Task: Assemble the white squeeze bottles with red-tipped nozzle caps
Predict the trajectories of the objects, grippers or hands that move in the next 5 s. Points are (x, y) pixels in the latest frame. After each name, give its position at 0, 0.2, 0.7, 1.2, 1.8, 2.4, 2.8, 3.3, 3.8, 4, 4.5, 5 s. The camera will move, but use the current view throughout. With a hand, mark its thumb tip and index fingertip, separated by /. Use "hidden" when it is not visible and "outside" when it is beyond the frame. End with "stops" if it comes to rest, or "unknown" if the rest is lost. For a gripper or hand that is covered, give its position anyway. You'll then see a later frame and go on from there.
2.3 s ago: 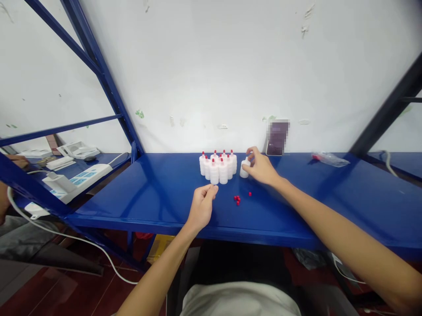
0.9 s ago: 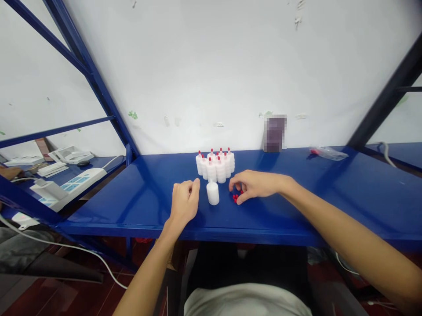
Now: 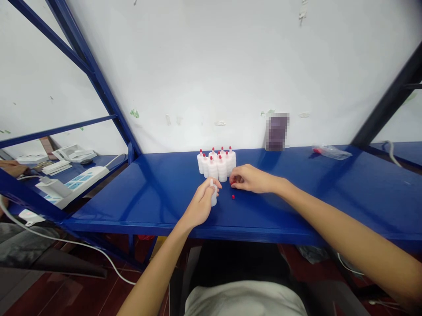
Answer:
white squeeze bottle: (213, 194) (210, 192) (208, 195) (209, 199) (216, 192) (222, 186) (222, 187) (221, 186) (219, 184) hidden hidden hidden
small red nozzle caps: (233, 183) (231, 184) (220, 186) (215, 195) (239, 155) (226, 178) (228, 184) (225, 182) (221, 182) hidden hidden hidden
left hand: (214, 186)/(221, 188) (209, 189)/(215, 193) (217, 185)/(215, 202) (219, 195)/(212, 208) (212, 185)/(213, 206) (216, 187)/(215, 200) (217, 187)/(216, 201) (216, 186)/(216, 201) (214, 185)/(216, 199) (213, 188)/(216, 190) (216, 186)/(218, 197) (216, 188)/(217, 198)
right hand: (234, 186)/(232, 186) (231, 187)/(228, 188) (218, 194)/(217, 192) (219, 202)/(216, 200) (236, 164)/(235, 162) (227, 181)/(224, 180) (232, 190)/(230, 191) (229, 187)/(224, 190) (226, 185)/(220, 187) (217, 193)/(216, 186) (216, 196)/(219, 192) (215, 196)/(215, 193)

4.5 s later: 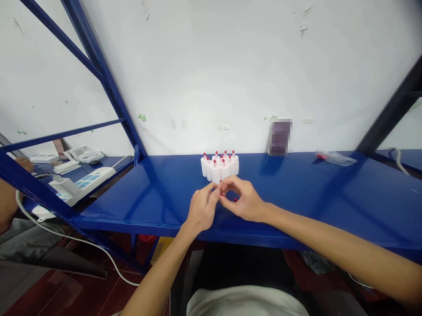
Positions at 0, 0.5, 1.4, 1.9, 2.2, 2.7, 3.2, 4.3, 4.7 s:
small red nozzle caps: hidden hidden (231, 172) (224, 174) (223, 177) hidden hidden (224, 172) (222, 175)
left hand: (219, 189)/(221, 199) (219, 190)/(220, 200) (210, 187)/(216, 188) (222, 192)/(223, 200) (226, 192)/(217, 207) (216, 188)/(219, 191) (216, 188)/(225, 187) (205, 184)/(210, 184) (207, 188)/(212, 197)
right hand: (220, 198)/(222, 194) (218, 198)/(218, 194) (230, 175)/(228, 168) (224, 175)/(221, 178) (223, 178)/(220, 180) (221, 188)/(220, 182) (217, 193)/(217, 190) (223, 178)/(224, 175) (222, 177)/(218, 176)

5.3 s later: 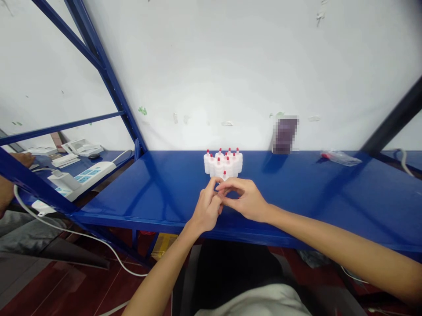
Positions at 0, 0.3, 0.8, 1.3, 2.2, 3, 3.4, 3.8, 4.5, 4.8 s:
small red nozzle cap: (239, 198) (239, 198) (239, 198) (239, 198) hidden hidden hidden (214, 198) (217, 195) (221, 191)
left hand: (223, 192)/(227, 189) (222, 194)/(229, 188) (218, 197)/(227, 184) (214, 189)/(220, 195) (224, 185)/(226, 198) (224, 186)/(225, 203) (212, 182)/(218, 196) (207, 182)/(215, 194) (214, 184)/(217, 198) (215, 186)/(218, 201)
right hand: (218, 200)/(217, 193) (219, 199)/(216, 196) (216, 199)/(217, 201) (235, 167)/(236, 167) (233, 196)/(239, 194) (234, 203)/(233, 198) (222, 200)/(219, 197) (220, 199)/(215, 197) (218, 201)/(217, 201) (222, 195)/(220, 193)

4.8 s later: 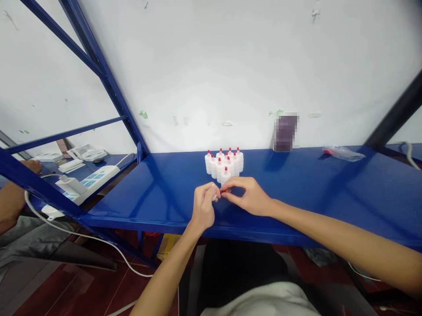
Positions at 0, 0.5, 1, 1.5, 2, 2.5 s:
small red nozzle cap: (222, 190) (226, 190) (222, 195) (233, 152) (228, 157) hidden
left hand: (216, 186)/(220, 201) (225, 191)/(223, 211) (227, 195)/(223, 212) (219, 190)/(220, 203) (223, 191)/(224, 203) (225, 190)/(222, 173)
right hand: (224, 194)/(221, 193) (225, 194)/(225, 194) (223, 201)/(222, 199) (234, 157)/(229, 158) (233, 161)/(228, 161) (244, 175)/(237, 170)

